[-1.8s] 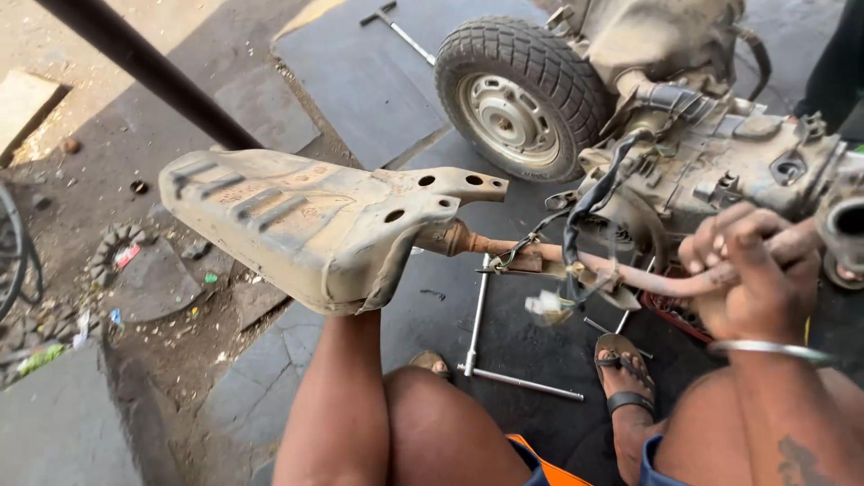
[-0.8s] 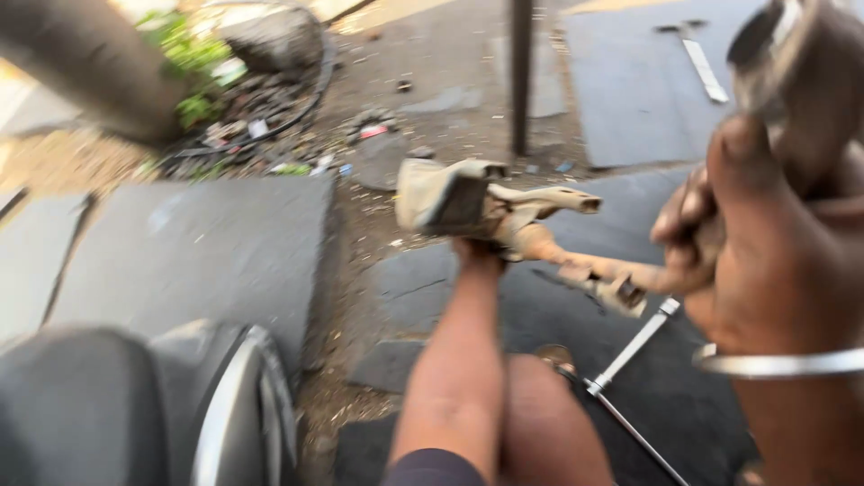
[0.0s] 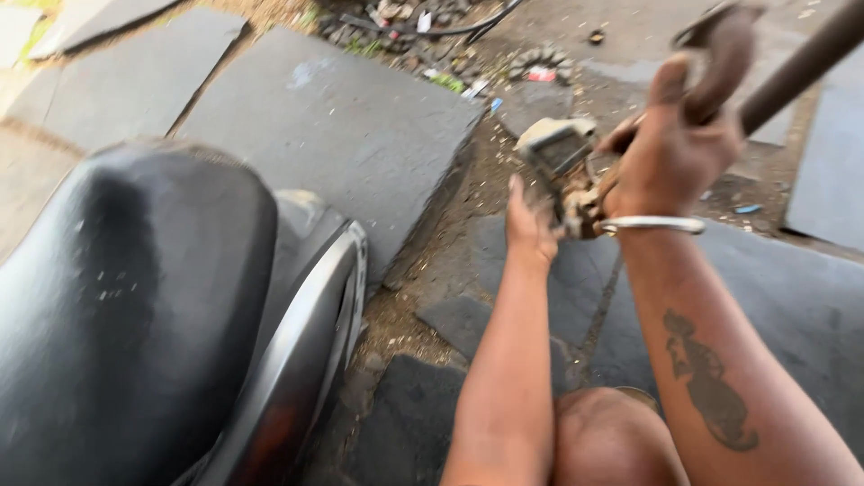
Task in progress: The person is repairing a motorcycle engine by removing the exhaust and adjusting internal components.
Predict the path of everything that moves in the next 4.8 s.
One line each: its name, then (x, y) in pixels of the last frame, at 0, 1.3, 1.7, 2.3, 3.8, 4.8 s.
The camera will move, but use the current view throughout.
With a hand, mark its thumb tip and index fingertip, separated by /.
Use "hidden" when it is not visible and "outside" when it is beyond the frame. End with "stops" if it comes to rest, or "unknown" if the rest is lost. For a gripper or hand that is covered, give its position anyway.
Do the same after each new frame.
rusty exhaust muffler with pipe: (564, 169) (480, 151) (473, 151) (620, 175) stops
left hand: (511, 180)/(535, 181) (308, 137)/(313, 152) (337, 174)/(299, 185) outside outside outside

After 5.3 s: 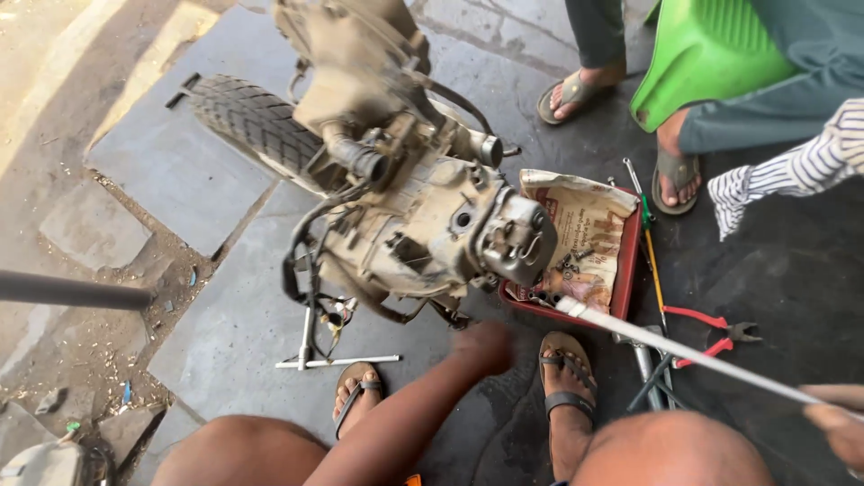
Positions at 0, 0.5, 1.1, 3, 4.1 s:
long T-handle socket wrench: (702, 359) (764, 392) outside (228, 270) (705, 345)
left hand: (503, 352)/(500, 350) outside/(539, 477) (509, 456)/(513, 439) (479, 456)/(475, 450) (600, 266)/(625, 256)
right hand: (810, 403)/(806, 397) (858, 428)/(834, 423) (662, 424)/(716, 461) (479, 444)/(486, 417) (835, 350)/(810, 337)

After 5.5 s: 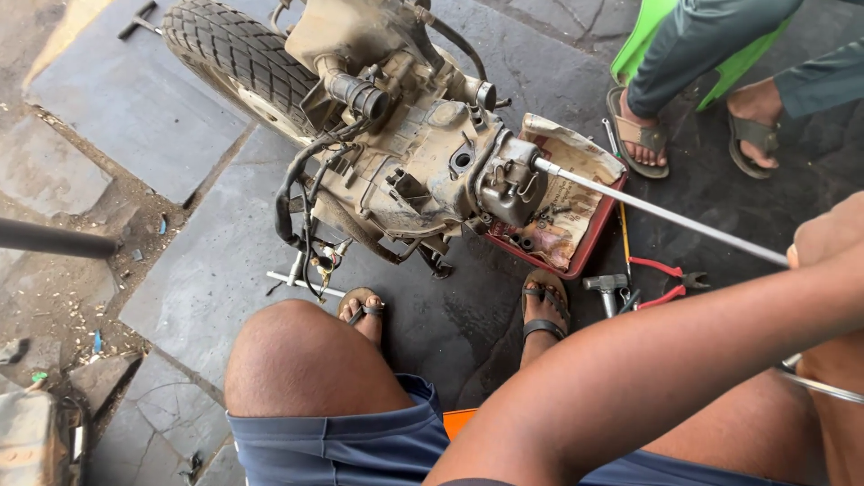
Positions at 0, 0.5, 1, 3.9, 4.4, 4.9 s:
long T-handle socket wrench: (689, 223) (683, 230) (675, 239) hidden (632, 299) (710, 255)

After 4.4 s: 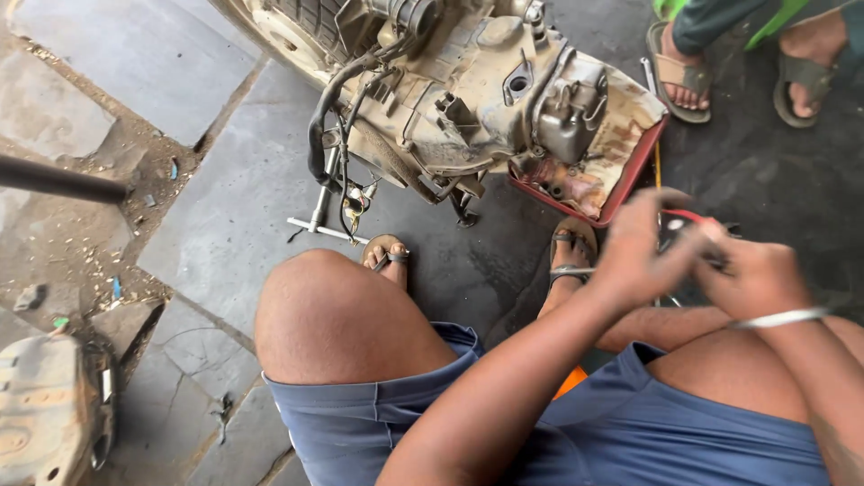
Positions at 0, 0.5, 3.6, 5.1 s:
long T-handle socket wrench: (702, 243) (751, 205) (702, 216) (722, 238)
left hand: (731, 240)/(697, 205) (615, 147)/(624, 154) (576, 311)/(562, 307) (710, 217)/(723, 212)

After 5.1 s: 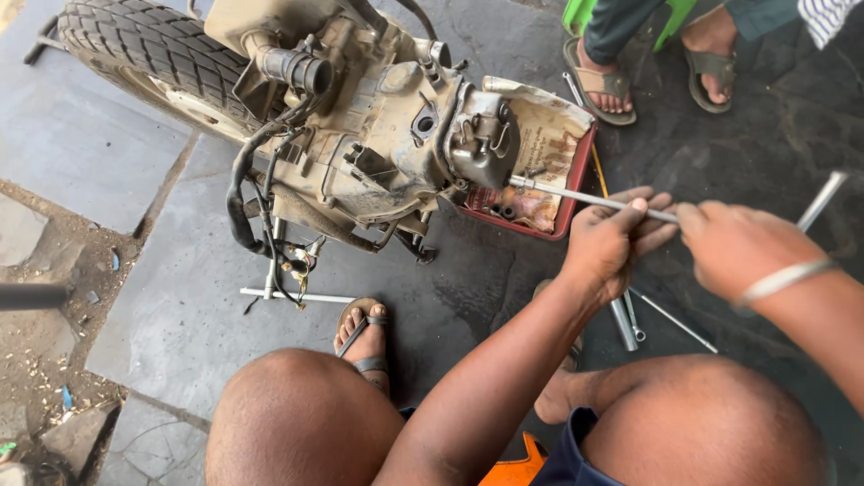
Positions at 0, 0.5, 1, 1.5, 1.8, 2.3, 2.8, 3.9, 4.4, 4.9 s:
long T-handle socket wrench: (655, 213) (666, 227) (674, 224) (675, 230) (680, 229) (697, 252) (708, 244) (712, 215) (721, 175) (636, 147)
left hand: (638, 197)/(650, 190) (621, 185)/(627, 183) (615, 188)/(621, 180) (590, 184)/(587, 169) (552, 197)/(568, 180) (543, 196)/(562, 186) (551, 194)/(562, 189) (537, 196)/(544, 190) (532, 212)/(539, 198) (539, 201)/(549, 196)
right hand: (696, 246)/(681, 210) (690, 234)/(694, 233) (691, 227)/(696, 219) (696, 245)/(702, 224) (719, 255)/(710, 244) (714, 264)/(708, 253) (730, 267)/(719, 253) (743, 239)/(752, 220) (735, 198)/(744, 181) (642, 175)/(648, 173)

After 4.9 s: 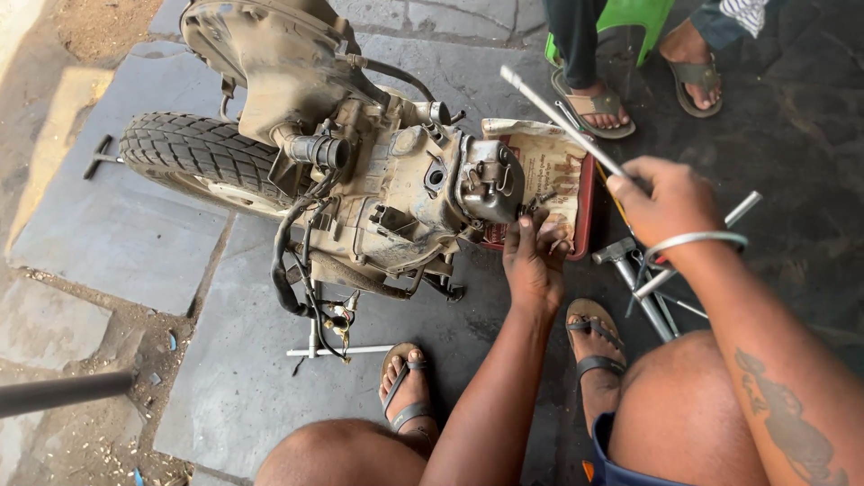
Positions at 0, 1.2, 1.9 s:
long T-handle socket wrench: (601, 155) (597, 179) (591, 187)
small engine cover bolt: (524, 212) (516, 211) (542, 211)
right hand: (611, 180)/(619, 177) (598, 191)/(608, 189) (596, 200)/(608, 190)

